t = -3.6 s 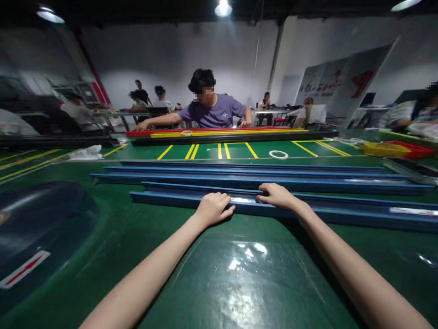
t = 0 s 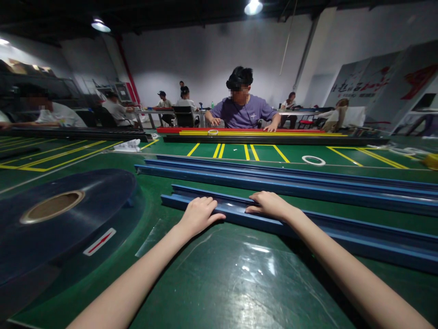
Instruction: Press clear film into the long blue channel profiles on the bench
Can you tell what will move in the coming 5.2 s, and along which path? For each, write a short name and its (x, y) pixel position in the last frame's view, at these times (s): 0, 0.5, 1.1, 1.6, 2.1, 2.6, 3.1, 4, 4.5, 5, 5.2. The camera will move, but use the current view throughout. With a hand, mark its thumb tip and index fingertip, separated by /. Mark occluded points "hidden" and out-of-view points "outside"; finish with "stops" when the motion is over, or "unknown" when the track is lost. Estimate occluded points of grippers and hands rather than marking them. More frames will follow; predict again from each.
long blue channel profile: (291, 225) (290, 224) (287, 227) (283, 228) (282, 228) (281, 227) (281, 227) (280, 226) (281, 227) (287, 225) (289, 228)
left hand: (225, 217)/(213, 210) (225, 216)/(214, 208) (224, 220)/(214, 214) (213, 204)/(208, 214) (207, 204)/(204, 211) (207, 204)/(205, 212) (192, 198)/(191, 209) (176, 191)/(174, 201) (171, 188)/(170, 197) (222, 208)/(221, 199) (238, 213)/(237, 203)
right hand: (245, 210)/(253, 208) (246, 210)/(253, 208) (240, 228)/(242, 207) (232, 225)/(233, 205) (232, 224)/(232, 204) (233, 224)/(232, 204) (233, 223)/(232, 203) (233, 223)/(232, 203) (233, 223)/(232, 204) (234, 216)/(234, 199) (261, 209)/(256, 199)

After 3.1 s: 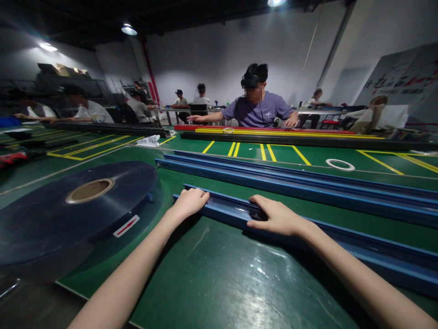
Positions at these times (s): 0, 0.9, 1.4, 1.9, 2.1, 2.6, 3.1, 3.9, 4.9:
long blue channel profile: (300, 233) (299, 233) (303, 234) (323, 236) (333, 241) (346, 246) (340, 235) (327, 217) (315, 200)
left hand: (207, 195)/(206, 205) (192, 187)/(190, 196) (188, 183)/(187, 191) (237, 207)/(236, 198) (254, 213)/(253, 204) (342, 257)/(313, 222) (300, 229)/(286, 206) (235, 196)/(235, 184) (238, 188)/(236, 175)
right hand: (248, 223)/(247, 203) (249, 223)/(247, 203) (249, 224)/(248, 204) (251, 217)/(249, 199) (280, 212)/(274, 201) (330, 225)/(319, 218) (363, 231)/(353, 225) (362, 235)/(357, 213) (344, 212)/(344, 193)

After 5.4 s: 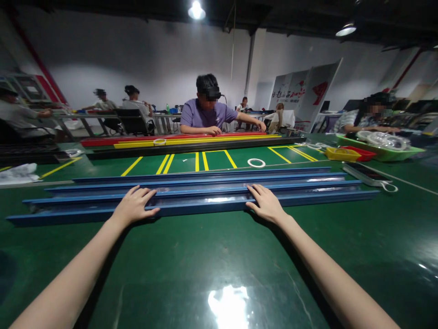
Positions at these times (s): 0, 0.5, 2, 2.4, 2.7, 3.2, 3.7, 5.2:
long blue channel profile: (212, 203) (223, 199) stops
long blue channel profile: (219, 175) (219, 175) (219, 171) (224, 166) (229, 192) (232, 212) (235, 219) (208, 222)
left hand: (158, 207)/(157, 192) (172, 185)/(176, 180) (204, 174)/(199, 164) (203, 171)/(196, 158) (206, 198)/(198, 178) (213, 223)/(202, 198) (218, 229)/(206, 206) (147, 230)/(146, 208)
right hand: (246, 202)/(248, 186) (244, 182)/(244, 180) (227, 175)/(235, 167) (234, 172)/(243, 161) (242, 197)/(251, 181) (249, 220)/(256, 203) (253, 227)/(259, 210) (265, 213)/(265, 210)

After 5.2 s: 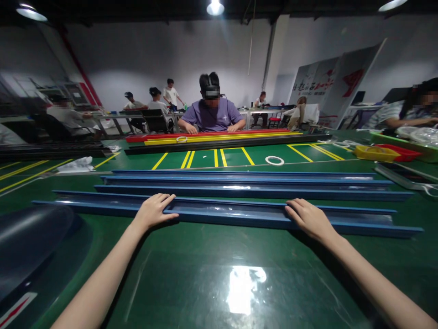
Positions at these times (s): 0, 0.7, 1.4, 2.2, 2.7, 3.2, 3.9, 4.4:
long blue channel profile: (229, 212) (196, 211) (157, 210) (153, 210) (150, 212) (151, 212) (152, 214) (154, 214)
clear film strip: (243, 292) (243, 292) (243, 292) (243, 292) (243, 292) (244, 285) (245, 267) (238, 227)
left hand: (178, 214)/(176, 197) (238, 207)/(238, 201) (194, 203)/(197, 200) (238, 209)/(236, 203) (232, 209)/(231, 202) (233, 208)/(232, 201) (238, 207)/(239, 203) (231, 213)/(229, 214)
right hand: (284, 208)/(283, 206) (252, 205)/(253, 211) (282, 201)/(284, 210) (264, 203)/(266, 209) (259, 210)/(258, 206) (254, 260)/(256, 260) (260, 246)/(262, 248) (271, 217)/(262, 215)

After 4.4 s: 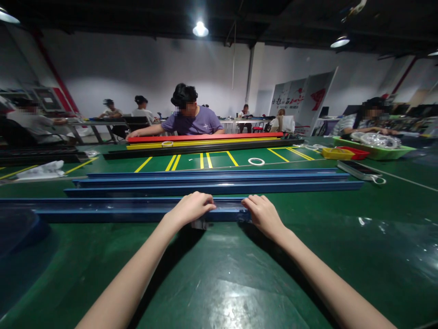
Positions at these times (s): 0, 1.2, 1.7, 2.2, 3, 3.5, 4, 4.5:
clear film strip: (222, 223) (220, 211) (219, 209) (220, 206) stops
left hand: (214, 206)/(213, 209) (208, 197)/(208, 199) (206, 198)/(206, 201) (206, 197)/(205, 200) (194, 193)/(194, 188) (203, 201)/(202, 193) (190, 194)/(193, 188) (203, 201)/(203, 193)
right hand: (252, 208)/(244, 208) (232, 196)/(232, 199) (232, 196)/(233, 200) (237, 192)/(240, 197) (243, 201)/(245, 201) (242, 197)/(247, 199) (243, 201)/(246, 199) (241, 198)/(243, 195)

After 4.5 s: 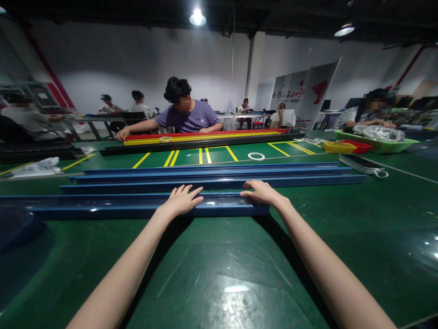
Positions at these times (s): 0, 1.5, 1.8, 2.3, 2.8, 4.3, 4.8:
long blue channel profile: (134, 207) (133, 207) (134, 207) (135, 207) (135, 207) (142, 207) (143, 208)
clear film strip: (220, 200) (220, 199) (220, 199) (219, 198) (220, 200) (231, 202) (231, 201)
left hand: (202, 197)/(201, 188) (202, 192)/(201, 183) (209, 200)/(209, 189) (198, 193)/(195, 185) (212, 200)/(211, 190) (229, 213)/(229, 201) (227, 209)/(227, 207)
right hand: (240, 193)/(243, 191) (238, 196)/(240, 192) (236, 194)/(237, 190) (245, 198)/(246, 194) (239, 193)/(239, 189) (260, 199)/(263, 204) (260, 201)/(263, 204)

